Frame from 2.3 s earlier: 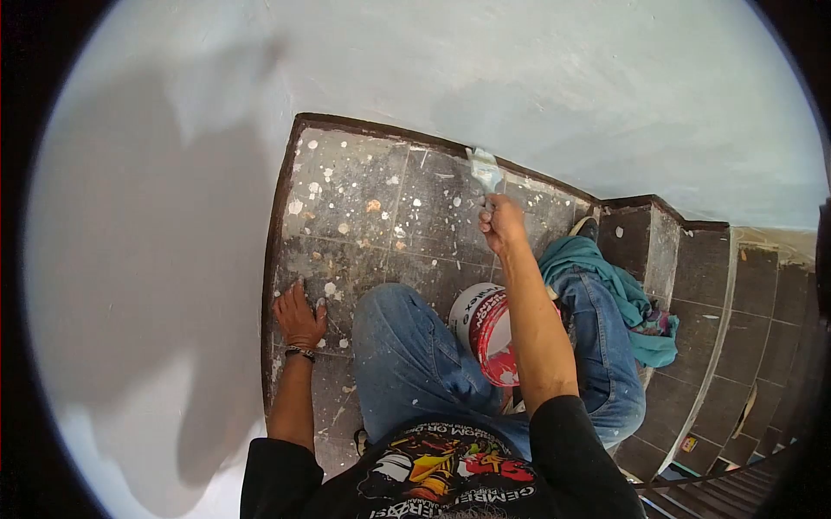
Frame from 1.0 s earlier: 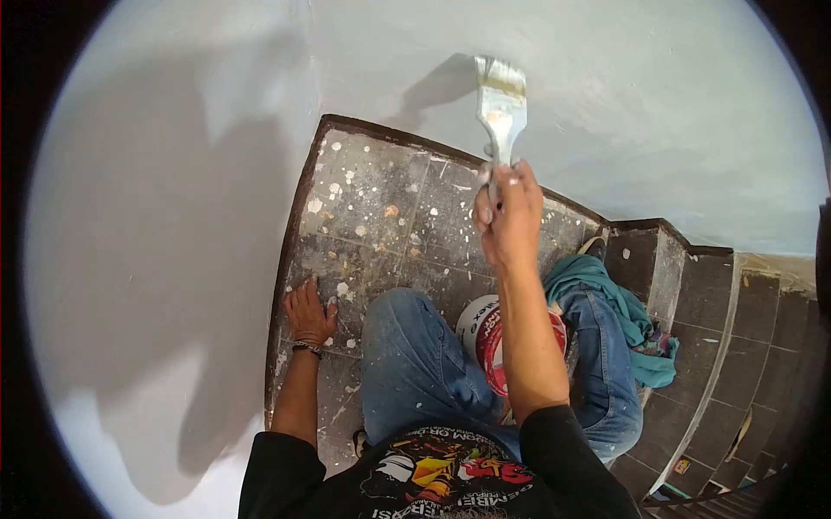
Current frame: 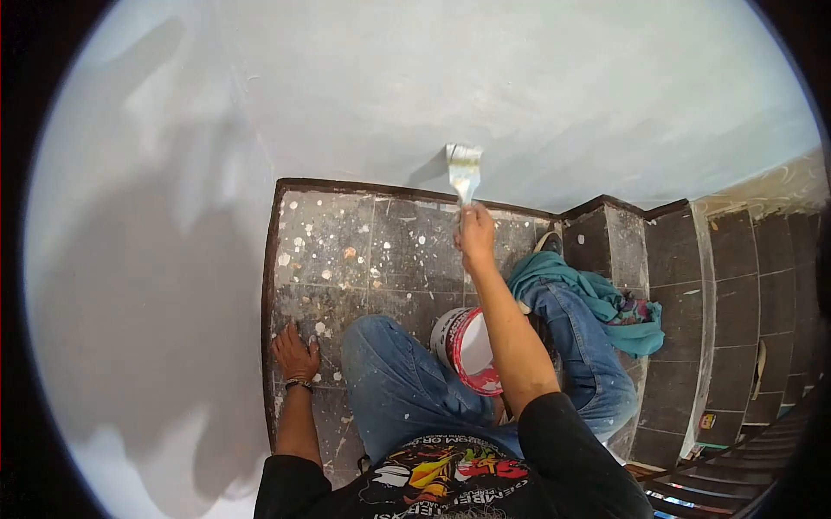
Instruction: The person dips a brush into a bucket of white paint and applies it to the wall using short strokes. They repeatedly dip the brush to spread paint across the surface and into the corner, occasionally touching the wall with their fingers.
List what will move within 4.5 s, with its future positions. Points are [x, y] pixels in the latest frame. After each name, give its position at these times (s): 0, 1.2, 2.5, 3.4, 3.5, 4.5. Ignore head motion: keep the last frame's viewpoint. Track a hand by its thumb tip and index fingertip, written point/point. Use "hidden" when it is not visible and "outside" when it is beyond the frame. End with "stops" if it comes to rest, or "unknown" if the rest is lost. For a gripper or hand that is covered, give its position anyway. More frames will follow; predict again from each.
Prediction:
paint-covered flat brush: [465, 176] [511, 206] [518, 343] [498, 347] [504, 349] [507, 341]
red and white paint bucket: [475, 349] [475, 349] [475, 349] [475, 349] [475, 349] [474, 326]
left hand: [310, 343]/[289, 322] [311, 341]/[290, 321] [309, 341]/[288, 323] [311, 339]/[291, 320] [310, 339]/[291, 321] [448, 318]/[436, 291]
right hand: [465, 205]/[460, 209] [516, 227]/[511, 230] [554, 359]/[550, 343] [525, 357]/[524, 350] [533, 357]/[531, 351] [539, 362]/[537, 346]

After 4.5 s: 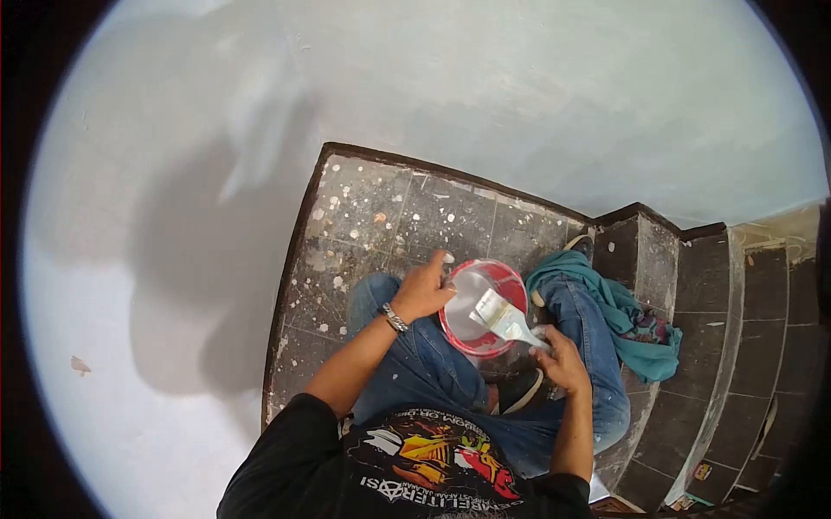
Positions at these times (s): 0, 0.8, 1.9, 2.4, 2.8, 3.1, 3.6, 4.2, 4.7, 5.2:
paint-covered flat brush: [508, 323] [501, 295] [389, 173] [392, 169] [393, 157] [392, 168] [391, 167] [402, 170] [407, 121] [374, 163]
red and white paint bucket: [483, 308] [475, 286] stops
left hand: [452, 287]/[447, 259] [436, 286]/[425, 254] [326, 294]/[308, 271] stops
right hand: [535, 352]/[537, 335] [525, 316]/[527, 298] [387, 191]/[386, 191] [389, 186]/[388, 186] [391, 170]/[388, 171] [388, 180]/[387, 180] [387, 182]/[387, 184] [398, 180]/[396, 182] [409, 144]/[408, 147] [379, 178]/[376, 181]

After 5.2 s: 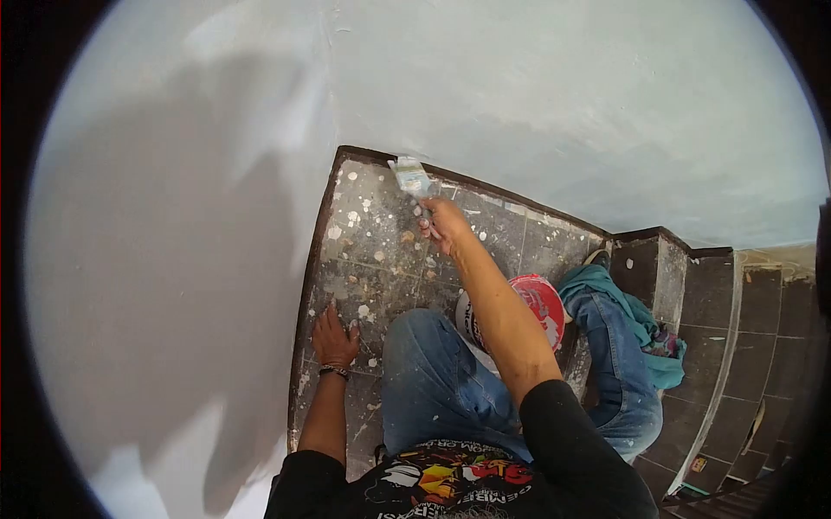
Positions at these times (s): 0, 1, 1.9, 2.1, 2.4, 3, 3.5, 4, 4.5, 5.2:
paint-covered flat brush: [414, 182] [443, 185] [617, 245] [623, 327] [636, 366] [615, 347] [621, 330] [592, 320] [453, 202] [438, 190]
left hand: [353, 325]/[329, 302] [353, 325]/[330, 303] [350, 327]/[327, 306] [354, 332]/[331, 310] [350, 337]/[318, 320] [353, 394]/[330, 381] [348, 354]/[327, 338] [344, 352]/[321, 331] stops
right hand: [420, 200]/[416, 203] [443, 199]/[439, 204] [617, 289]/[606, 280] [619, 365]/[609, 355] [631, 397]/[622, 389] [612, 375]/[604, 372] [620, 365]/[611, 357] [592, 356]/[587, 345] [463, 222]/[460, 227] [440, 211]/[439, 214]

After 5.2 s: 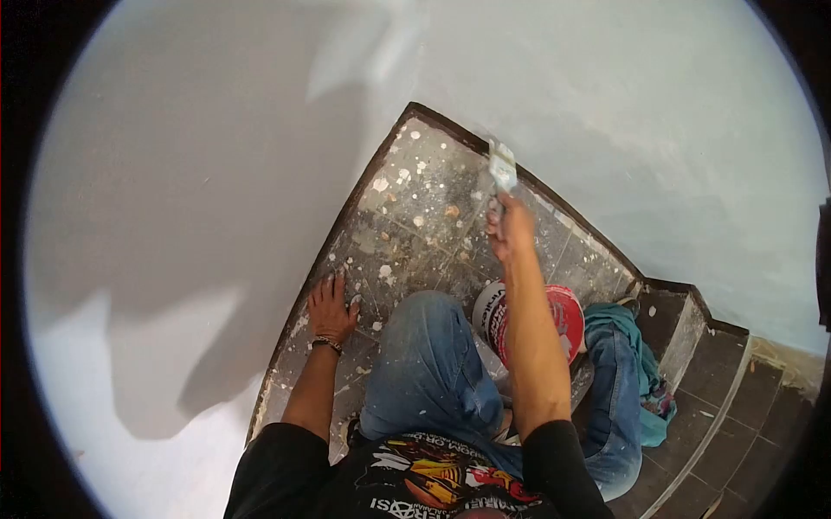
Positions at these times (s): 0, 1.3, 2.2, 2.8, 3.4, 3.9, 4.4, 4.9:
paint-covered flat brush: [503, 173] [507, 171] [502, 171] [560, 211] [699, 405] [686, 410] [687, 407] [693, 416]
teal cloth with floral patch: [635, 354] [635, 354] [635, 354] [635, 354] [635, 354] [635, 354] [634, 368] [638, 372]
left hand: [355, 302]/[338, 272] [354, 301]/[335, 273] [352, 300]/[335, 274] [353, 301]/[336, 275] [483, 278]/[460, 236] [596, 274]/[603, 237] [646, 346]/[657, 339] [651, 343]/[654, 339]
right hand: [498, 194]/[496, 197] [508, 194]/[505, 195] [499, 191]/[494, 191] [556, 257]/[550, 249] [688, 429]/[683, 417] [680, 430]/[675, 417] [679, 428]/[674, 417] [683, 438]/[679, 425]

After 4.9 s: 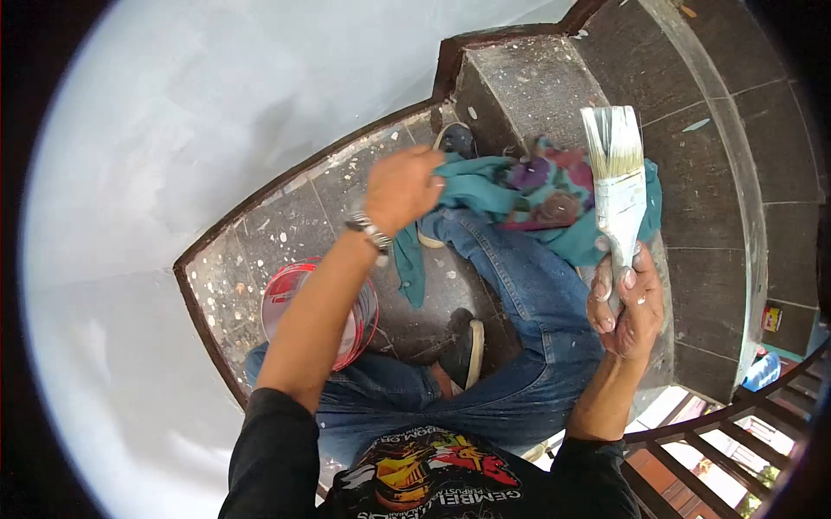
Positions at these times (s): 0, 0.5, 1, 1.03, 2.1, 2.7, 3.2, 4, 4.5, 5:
paint-covered flat brush: [619, 199] [664, 215] [662, 224] [661, 224] [485, 484] [218, 238] [215, 243] [161, 261] [162, 265] [192, 273]
teal cloth with floral patch: [519, 195] [504, 208] [427, 232] [422, 234] [402, 284] stops
left hand: [435, 180]/[437, 168] [541, 226]/[560, 175] [421, 300]/[417, 300] [422, 304]/[418, 302] [265, 413]/[255, 400] [272, 393]/[260, 400] [271, 390]/[259, 398] [272, 390]/[259, 398] stops
right hand: [633, 265]/[605, 243] [668, 285]/[642, 254] [664, 293]/[643, 266] [662, 293]/[640, 266] outside/[526, 449] [242, 254]/[247, 256] [228, 251]/[226, 257] [176, 282]/[179, 281] [177, 291]/[181, 290] [210, 296]/[211, 296]

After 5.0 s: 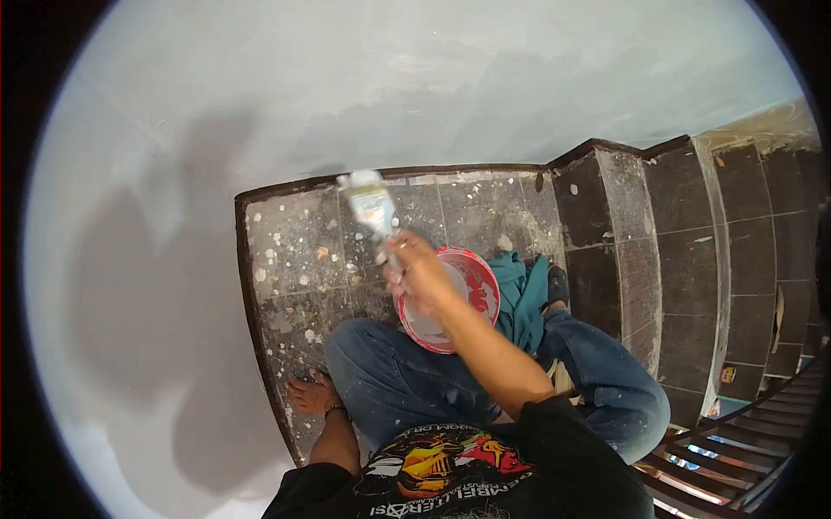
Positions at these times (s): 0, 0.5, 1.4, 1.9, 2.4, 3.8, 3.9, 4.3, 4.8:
paint-covered flat brush: [373, 209] [423, 185] [424, 171] [416, 151] [308, 215] [347, 187] [347, 183] [370, 150] [459, 298]
right hand: [389, 242]/[385, 243] [438, 200]/[432, 209] [439, 195]/[435, 194] [428, 180]/[424, 180] [315, 231]/[313, 233] [350, 200]/[347, 203] [351, 198]/[349, 200] [401, 208]/[394, 189] [488, 305]/[485, 296]

